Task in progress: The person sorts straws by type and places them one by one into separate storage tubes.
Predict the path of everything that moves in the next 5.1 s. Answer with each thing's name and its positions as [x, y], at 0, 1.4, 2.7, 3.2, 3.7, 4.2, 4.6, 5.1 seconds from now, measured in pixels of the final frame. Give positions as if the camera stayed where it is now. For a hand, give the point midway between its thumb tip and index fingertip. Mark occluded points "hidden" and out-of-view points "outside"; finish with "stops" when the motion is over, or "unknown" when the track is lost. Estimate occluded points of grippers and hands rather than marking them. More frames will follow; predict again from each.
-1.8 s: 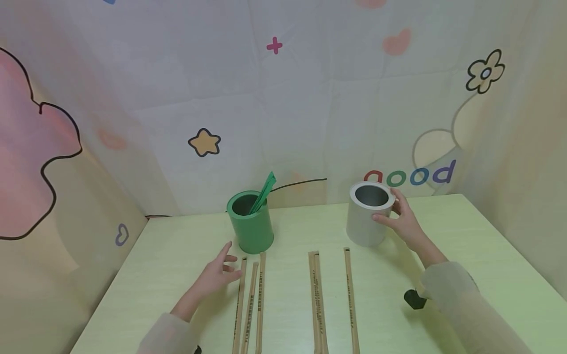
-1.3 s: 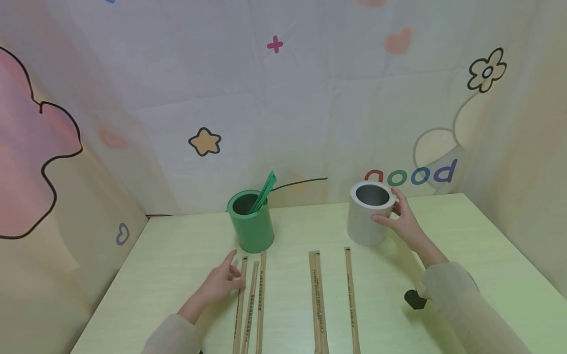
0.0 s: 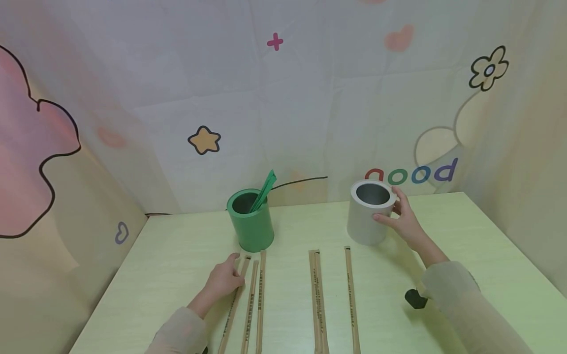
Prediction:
brown paper-wrapped straw: [233, 307] [235, 293] [277, 212] [301, 196] [315, 182] [329, 177] [351, 190] [365, 199]
left hand: [246, 259] [254, 253] [266, 192] [286, 180] [302, 167] [314, 166] [335, 176] [350, 187]

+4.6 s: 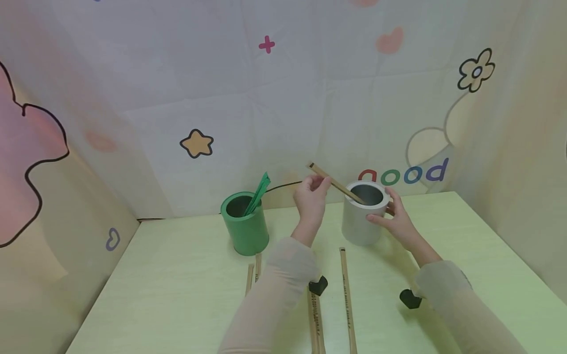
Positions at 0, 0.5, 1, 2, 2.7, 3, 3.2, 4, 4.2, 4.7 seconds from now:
brown paper-wrapped straw: [345, 191] [358, 200] [352, 196] stops
brown paper-wrapped straw: [249, 281] [249, 281] [249, 281] [249, 281] [249, 281] [249, 281] [249, 281] [249, 281] [249, 281] [239, 315]
left hand: [328, 177] [344, 188] [345, 195] [315, 215] [271, 224] [258, 239] [255, 248] [256, 268] stops

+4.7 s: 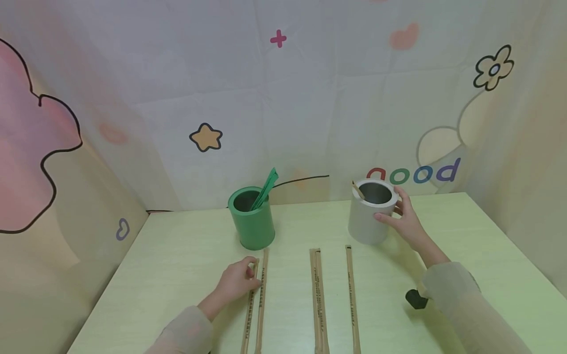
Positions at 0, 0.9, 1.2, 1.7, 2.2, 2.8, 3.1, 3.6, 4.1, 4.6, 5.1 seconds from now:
brown paper-wrapped straw: [250, 309] [247, 309] [245, 309] [242, 298] [252, 288] [282, 273] [300, 256] [312, 227] [316, 209] [323, 187] [326, 178]
left hand: [264, 265] [259, 264] [257, 263] [256, 251] [260, 239] [277, 227] [284, 217] [288, 201] [291, 189] [299, 173] [305, 165]

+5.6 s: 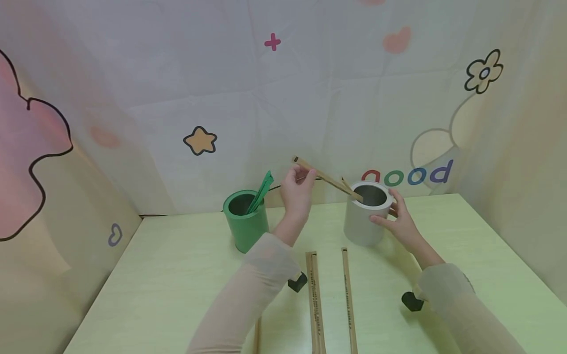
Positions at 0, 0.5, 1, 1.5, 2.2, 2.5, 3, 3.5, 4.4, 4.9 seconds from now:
brown paper-wrapped straw: [335, 184] [345, 187] [353, 194] [358, 198] [353, 193] stops
brown paper-wrapped straw: [258, 334] [258, 334] [258, 334] [258, 334] [258, 334] [258, 334] [258, 334] [258, 334] [258, 334] [259, 304]
left hand: [314, 171] [324, 172] [333, 179] [343, 186] [330, 194] [316, 196] [291, 207] [275, 224] [266, 253] [269, 258]

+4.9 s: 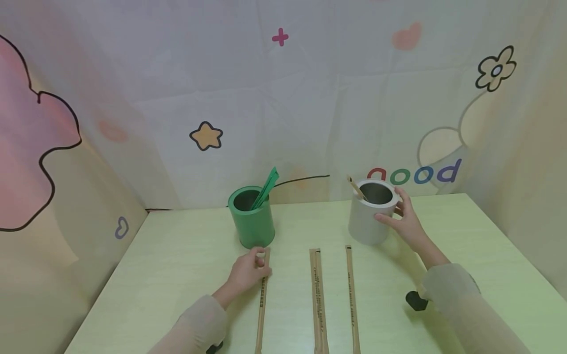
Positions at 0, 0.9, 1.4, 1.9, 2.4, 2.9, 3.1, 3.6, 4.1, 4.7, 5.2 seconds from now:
brown paper-wrapped straw: [263, 300] [263, 300] [261, 300] [260, 301] [259, 301] [265, 296] [269, 292] [288, 269] [321, 239] [337, 205] [337, 189]
left hand: [273, 254] [273, 255] [272, 256] [272, 259] [273, 260] [278, 254] [283, 248] [296, 226] [311, 207] [317, 185] [317, 174]

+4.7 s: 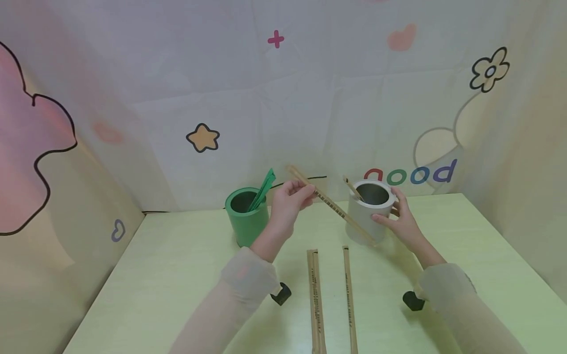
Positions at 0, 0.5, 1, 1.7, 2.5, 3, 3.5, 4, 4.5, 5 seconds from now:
brown paper-wrapped straw: [333, 206] [333, 190] [334, 181] [342, 185] [354, 191] stops
left hand: [314, 186] [313, 175] [313, 169] [323, 172] [338, 178] [334, 181] [322, 182] [311, 202] [307, 217] [308, 234]

